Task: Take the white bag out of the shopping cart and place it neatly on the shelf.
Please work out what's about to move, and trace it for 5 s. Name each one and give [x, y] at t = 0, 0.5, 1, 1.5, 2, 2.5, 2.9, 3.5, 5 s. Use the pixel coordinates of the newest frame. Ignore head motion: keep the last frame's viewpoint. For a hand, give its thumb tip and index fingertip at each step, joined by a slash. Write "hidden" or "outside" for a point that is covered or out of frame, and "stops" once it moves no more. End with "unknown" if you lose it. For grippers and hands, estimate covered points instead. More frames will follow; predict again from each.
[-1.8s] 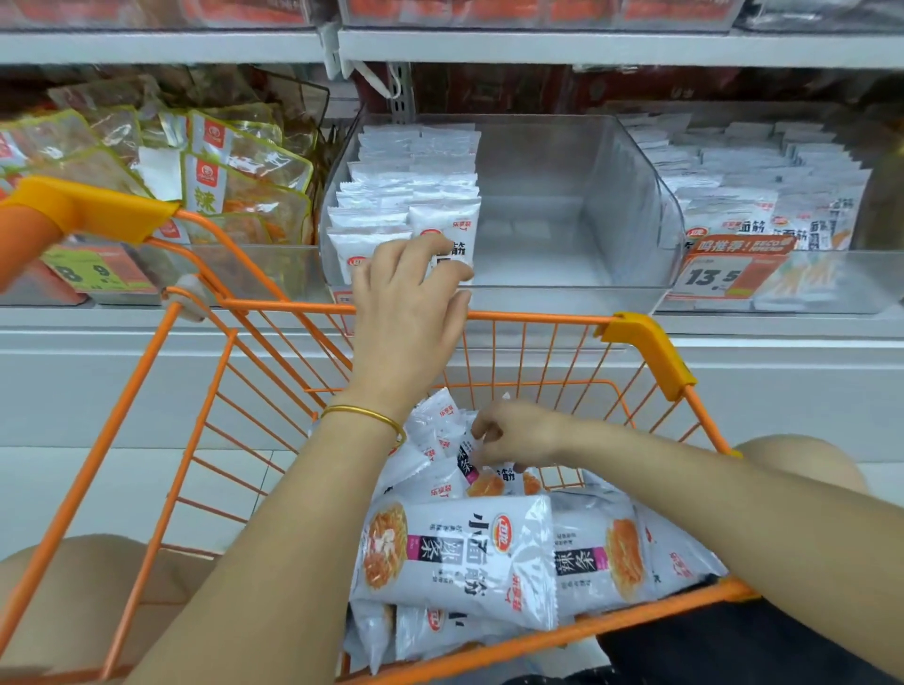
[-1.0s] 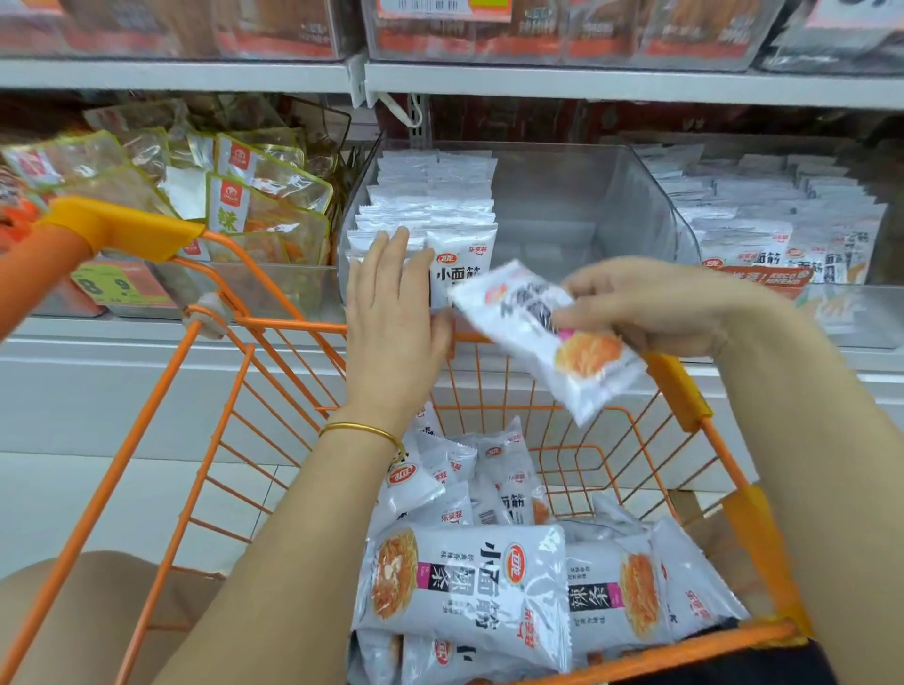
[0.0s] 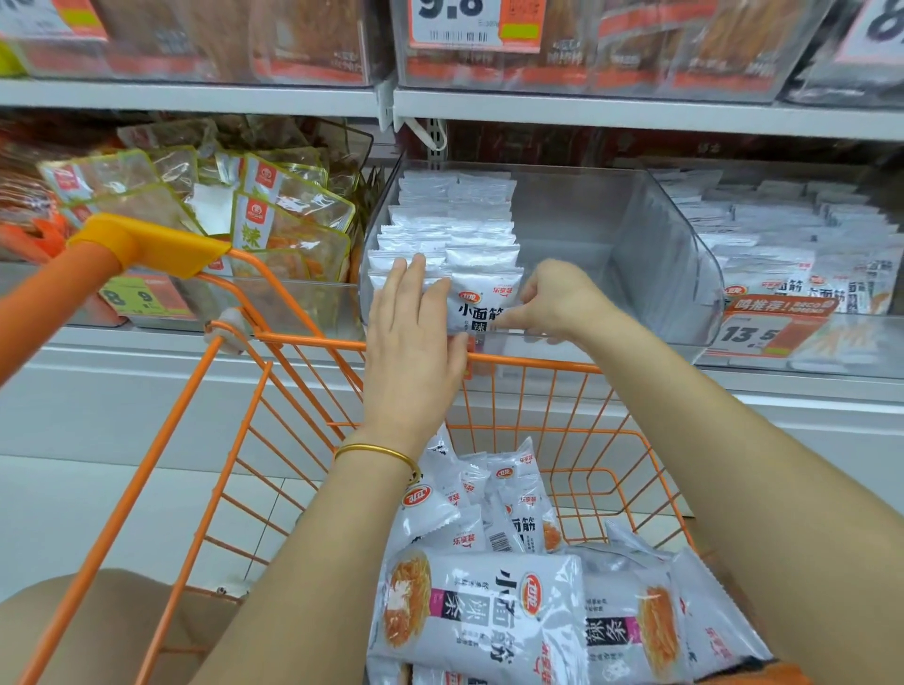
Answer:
white snack bag: [422, 508] [416, 508] [520, 394] [508, 326] [495, 293] [483, 309] stops
white snack bag: hidden hidden hidden [433, 446] [433, 446] [433, 446] [433, 446] [505, 406] [545, 229]
left hand: [453, 331]/[444, 283] [428, 324]/[445, 283] [526, 334]/[519, 337] [495, 289]/[491, 291] [445, 324]/[442, 292] [449, 331]/[448, 298] [429, 325]/[451, 302] [486, 314]/[493, 322] [519, 268]/[496, 251]
right hand: [491, 321]/[520, 323] [413, 502]/[463, 512] [553, 355]/[543, 350] [515, 311]/[508, 304] [498, 304]/[504, 288] [485, 329]/[495, 333] [452, 458]/[482, 470] [537, 333]/[540, 357] [550, 235]/[560, 224]

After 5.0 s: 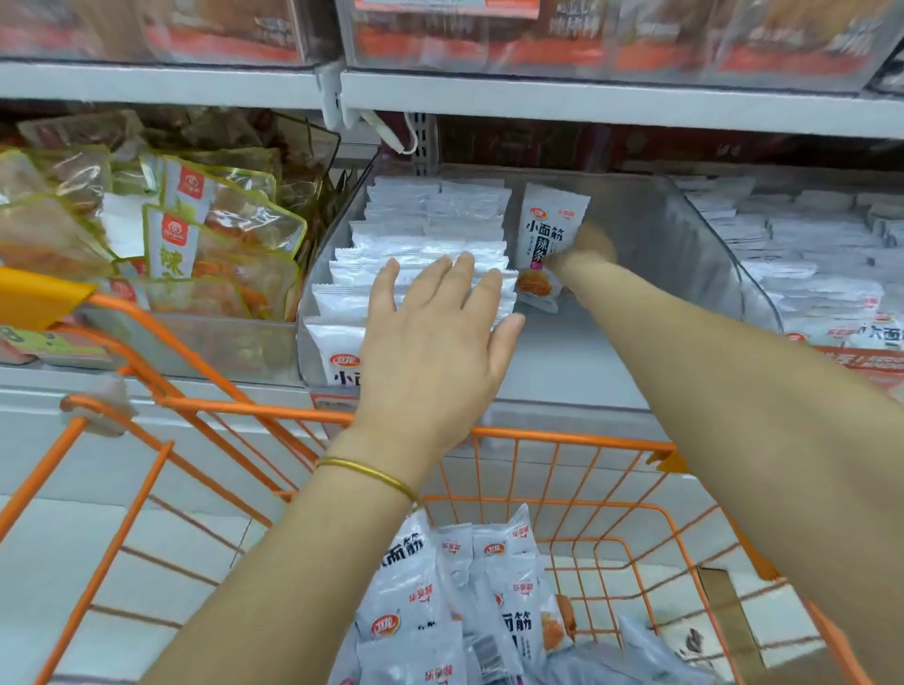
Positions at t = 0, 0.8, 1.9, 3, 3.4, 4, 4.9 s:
white snack bag: hidden hidden [638, 614] [628, 289] [550, 257] [534, 248] [544, 259]
left hand: [509, 312]/[481, 284] [502, 347]/[498, 303] [568, 510]/[617, 476] [559, 329]/[512, 281] [504, 337]/[492, 287] [498, 333]/[486, 283] [585, 442]/[574, 400]
right hand: [550, 254]/[563, 240] [600, 281]/[609, 265] [617, 556]/[615, 548] [611, 276]/[617, 292] [542, 275]/[562, 252] [526, 266]/[557, 246] outside

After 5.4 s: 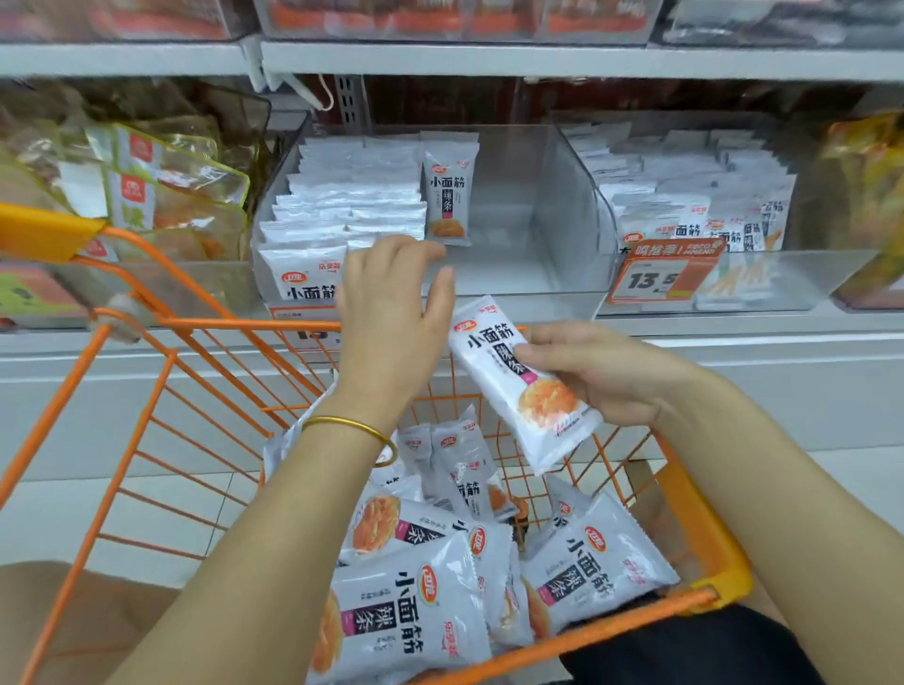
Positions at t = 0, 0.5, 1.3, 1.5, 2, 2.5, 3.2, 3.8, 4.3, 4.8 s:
white snack bag: [520, 381] [465, 195] [449, 201] [445, 195] [445, 195] [445, 195] [445, 195] hidden hidden hidden
white snack bag: [586, 568] [586, 568] [586, 568] [586, 568] [586, 568] [554, 476] [483, 253] [459, 210] stops
left hand: [444, 264]/[442, 250] [418, 244]/[409, 201] [423, 248]/[406, 203] [412, 241]/[399, 205] [450, 334]/[461, 296] [509, 359]/[504, 361] [449, 230]/[452, 243] [408, 253]/[396, 200] stops
right hand: [507, 357]/[494, 362] [455, 228]/[468, 212] [447, 221]/[477, 200] [475, 195]/[500, 174] [522, 506]/[549, 499] [535, 447]/[525, 432] [474, 277]/[467, 277] [460, 231]/[469, 223] [466, 234]/[463, 229] [463, 239]/[459, 240]

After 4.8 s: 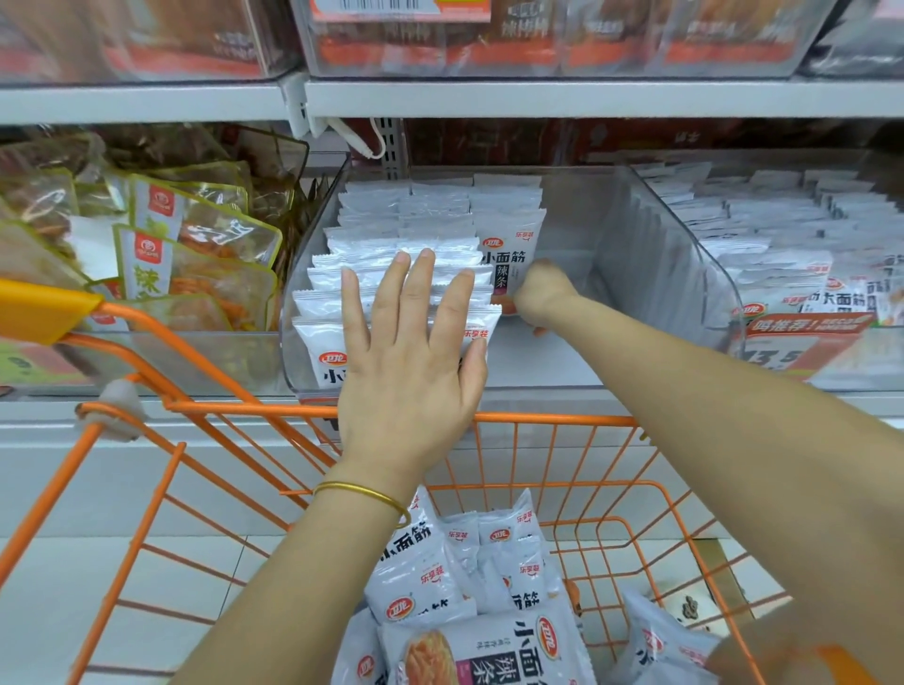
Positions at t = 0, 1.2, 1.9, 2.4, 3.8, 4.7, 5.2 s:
white snack bag: [483, 655] [487, 667] [584, 507] [581, 273] [527, 299] stops
white snack bag: hidden hidden hidden hidden hidden [692, 567] [577, 283]
left hand: [473, 329]/[453, 272] [548, 463]/[550, 437] [627, 458]/[626, 460] [496, 340]/[470, 293] [548, 410]/[537, 367] [618, 440]/[616, 439] [504, 378]/[482, 311]
right hand: [519, 295]/[513, 295] [536, 657]/[551, 621] [619, 412]/[620, 421] [562, 294]/[560, 286] [596, 557]/[598, 554] [639, 359]/[645, 380] [558, 295]/[558, 286]

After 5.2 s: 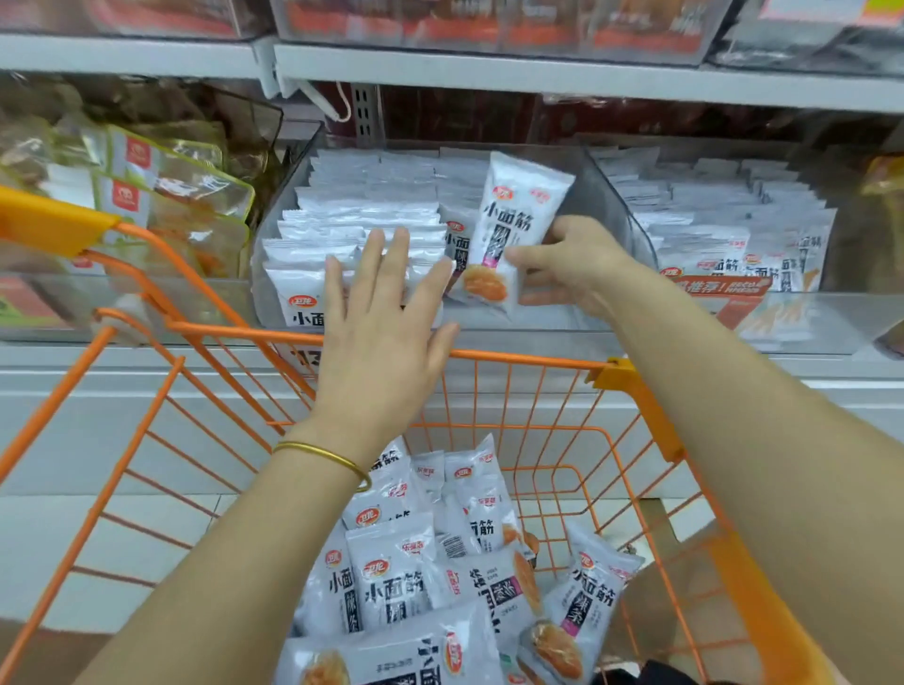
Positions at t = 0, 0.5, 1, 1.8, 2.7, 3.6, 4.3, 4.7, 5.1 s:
white snack bag: [508, 233] [467, 253] [466, 255] [466, 255] [466, 255] hidden hidden hidden hidden
white snack bag: [487, 520] [487, 520] [487, 520] [483, 519] [527, 299] [476, 265] stops
left hand: [448, 318]/[434, 263] [446, 327]/[436, 262] [443, 326]/[433, 264] [445, 362]/[457, 338] [454, 279]/[419, 233] [441, 337]/[432, 270] [437, 340]/[428, 272] [451, 320]/[443, 276] [493, 381]/[494, 362]
right hand: [505, 255]/[506, 247] [457, 276]/[485, 255] [489, 247]/[513, 229] [487, 498]/[493, 498] [515, 320]/[505, 316] [459, 304]/[477, 286] [465, 281]/[484, 281] [499, 286]/[516, 274] [572, 584]/[569, 544]

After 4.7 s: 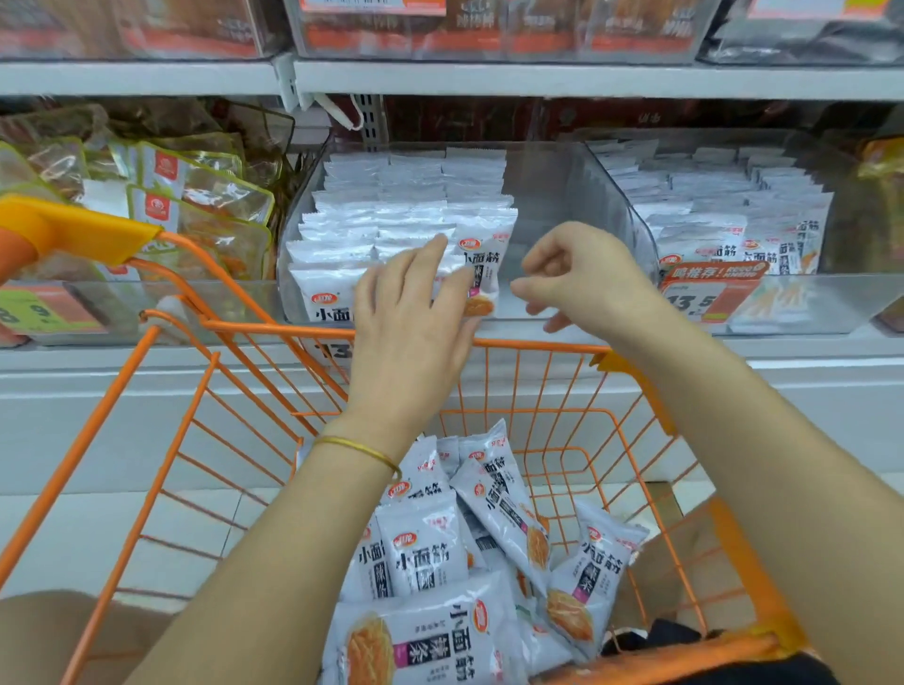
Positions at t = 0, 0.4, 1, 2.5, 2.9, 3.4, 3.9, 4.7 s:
white snack bag: [589, 579] [599, 589] [595, 517] [488, 272] stops
white snack bag: [504, 520] [504, 520] [504, 520] [504, 520] [504, 520] [503, 519] [527, 513] [533, 234]
left hand: [466, 313]/[456, 273] [507, 369]/[507, 351] [542, 393]/[533, 389] [453, 336]/[451, 275] [451, 333]/[450, 276] [453, 344]/[461, 324] [476, 353]/[468, 342] [444, 337]/[446, 282]
right hand: [510, 280]/[525, 268] [586, 559]/[582, 524] [578, 427]/[567, 434] [490, 314]/[498, 298] [513, 285]/[533, 281] [487, 517]/[507, 486] [517, 533]/[519, 496] [526, 246]/[530, 232]

